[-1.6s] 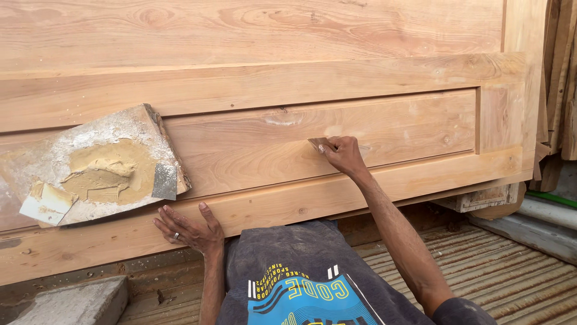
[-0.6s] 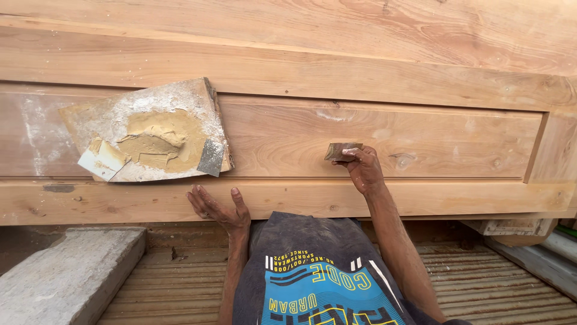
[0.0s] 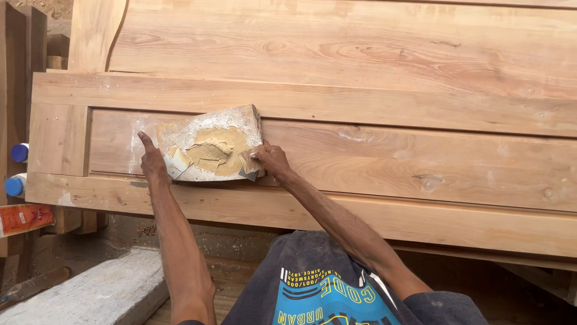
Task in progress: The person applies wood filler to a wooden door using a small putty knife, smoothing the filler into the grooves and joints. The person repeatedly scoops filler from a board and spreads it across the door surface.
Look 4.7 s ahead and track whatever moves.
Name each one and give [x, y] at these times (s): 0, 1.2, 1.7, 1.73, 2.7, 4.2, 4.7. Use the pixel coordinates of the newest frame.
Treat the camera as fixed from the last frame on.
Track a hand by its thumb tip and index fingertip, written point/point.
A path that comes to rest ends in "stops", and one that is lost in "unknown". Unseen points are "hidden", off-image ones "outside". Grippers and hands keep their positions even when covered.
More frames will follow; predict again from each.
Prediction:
small metal putty knife: [252, 159] [451, 210] [354, 220] [353, 221] [361, 210] [416, 219] [418, 204]
wooden board with filler: [212, 146] [436, 148] stops
left hand: [141, 132]/[161, 152] [268, 141]/[259, 132] [219, 144]/[200, 134] [219, 143]/[201, 133] [218, 142]/[202, 134] [321, 302]/[313, 279] [285, 286]/[267, 275]
right hand: [254, 152]/[252, 153] [455, 216]/[456, 213] [349, 233]/[353, 219] [348, 234]/[352, 220] [362, 220]/[364, 213] [414, 223]/[413, 217] [424, 210]/[426, 205]

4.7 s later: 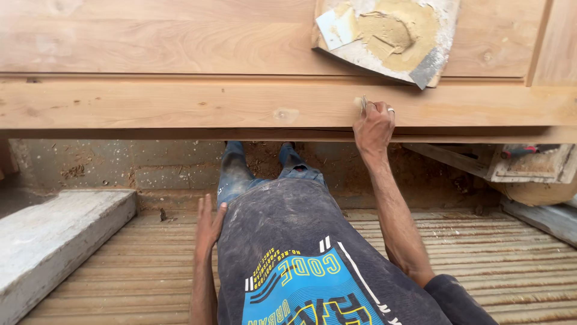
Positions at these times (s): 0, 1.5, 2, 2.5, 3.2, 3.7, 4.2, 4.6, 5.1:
small metal putty knife: [363, 106] [234, 96] [234, 103] [239, 100] [216, 109] [240, 98] [229, 99] [303, 76] [372, 60]
left hand: [223, 204]/[205, 196] [62, 69]/[26, 63] [57, 67]/[22, 62] [58, 68]/[24, 63] [60, 68]/[26, 65] [62, 70]/[27, 67] [34, 106]/[8, 99] [142, 275]/[164, 249] [338, 272]/[350, 251]
right hand: [369, 112]/[371, 105] [239, 110]/[235, 95] [243, 108]/[240, 96] [243, 111]/[239, 104] [221, 113]/[224, 106] [246, 114]/[241, 97] [239, 103]/[232, 102] [308, 81]/[308, 75] [381, 65]/[379, 58]

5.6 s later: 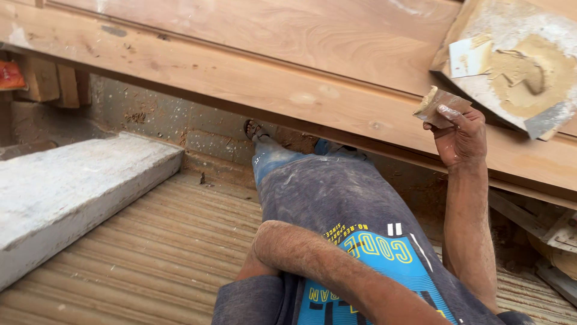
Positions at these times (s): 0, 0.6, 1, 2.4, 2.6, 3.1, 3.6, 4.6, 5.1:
small metal putty knife: [439, 107] [308, 105] [307, 121] [285, 107] [278, 118] [238, 82] [223, 82] [224, 89] [239, 82]
left hand: [417, 294]/[430, 278] [224, 194]/[235, 178] [173, 120]/[159, 97] [177, 46]/[141, 30] [177, 44]/[140, 27] [166, 37]/[135, 20] [160, 42]/[131, 22] [106, 79]/[79, 64] [140, 57]/[125, 17]
right hand: [443, 110]/[442, 106] [316, 116]/[311, 102] [310, 127]/[307, 112] [285, 118]/[290, 108] [275, 117]/[275, 116] [244, 93]/[239, 76] [226, 94]/[222, 79] [232, 100]/[227, 82] [240, 101]/[239, 84]

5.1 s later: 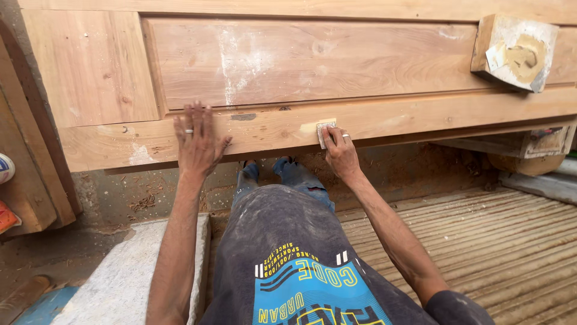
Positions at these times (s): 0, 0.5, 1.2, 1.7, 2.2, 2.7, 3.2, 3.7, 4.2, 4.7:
small metal putty knife: [325, 131] [310, 133] [357, 135] [328, 147] [345, 134] [333, 154] [378, 141] [384, 122] [350, 158] [274, 135]
left hand: [229, 141]/[204, 110] [207, 125]/[168, 101] [205, 122]/[166, 100] [206, 121]/[166, 100] [209, 124]/[166, 99] [208, 128]/[166, 104] [207, 124]/[165, 100] [204, 125]/[161, 103] [207, 125]/[164, 102] [194, 122]/[158, 100]
right hand: [331, 146]/[326, 133] [312, 135]/[314, 129] [354, 143]/[355, 131] [327, 153]/[329, 142] [348, 134]/[349, 136] [338, 156]/[337, 155] [382, 148]/[383, 137] [388, 124]/[388, 121] [350, 159]/[347, 157] [275, 149]/[273, 135]

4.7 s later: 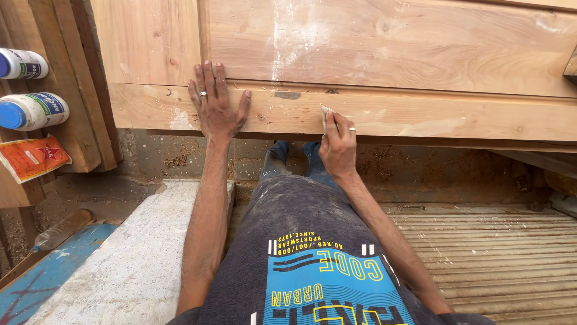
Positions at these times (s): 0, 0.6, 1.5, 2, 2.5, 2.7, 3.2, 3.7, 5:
small metal putty knife: [325, 116] [416, 150] [372, 128] [359, 135] [318, 133] [321, 138] [298, 122] [322, 118] [300, 106]
left hand: [246, 91]/[215, 64] [251, 87]/[219, 59] [253, 84]/[221, 58] [246, 89]/[214, 62] [247, 91]/[215, 64] [249, 89]/[218, 60] [244, 86]/[214, 57] [239, 88]/[213, 56] outside
right hand: [324, 131]/[325, 116] [418, 155]/[418, 148] [371, 137]/[380, 125] [364, 137]/[357, 133] [317, 145]/[320, 131] [324, 149]/[325, 139] [305, 129]/[304, 115] [319, 130]/[322, 115] [304, 123]/[303, 107]

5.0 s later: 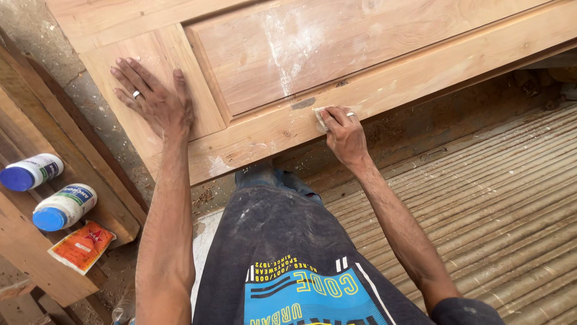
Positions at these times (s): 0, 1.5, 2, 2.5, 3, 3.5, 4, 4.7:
small metal putty knife: [321, 117] [312, 86] [309, 84] [293, 80] [295, 107] [313, 89] [313, 106] [302, 118]
left hand: [177, 70]/[128, 62] [172, 54]/[118, 43] [173, 46]/[116, 32] [171, 43]/[111, 24] [174, 45]/[112, 25] [175, 50]/[114, 29] [180, 59]/[124, 42] [194, 58]/[129, 36]
right hand: [329, 130]/[324, 117] [291, 96]/[305, 90] [309, 89]/[313, 84] [297, 87]/[304, 83] [303, 114]/[304, 100] [321, 108]/[314, 88] [321, 118]/[313, 99] [313, 128]/[309, 111]

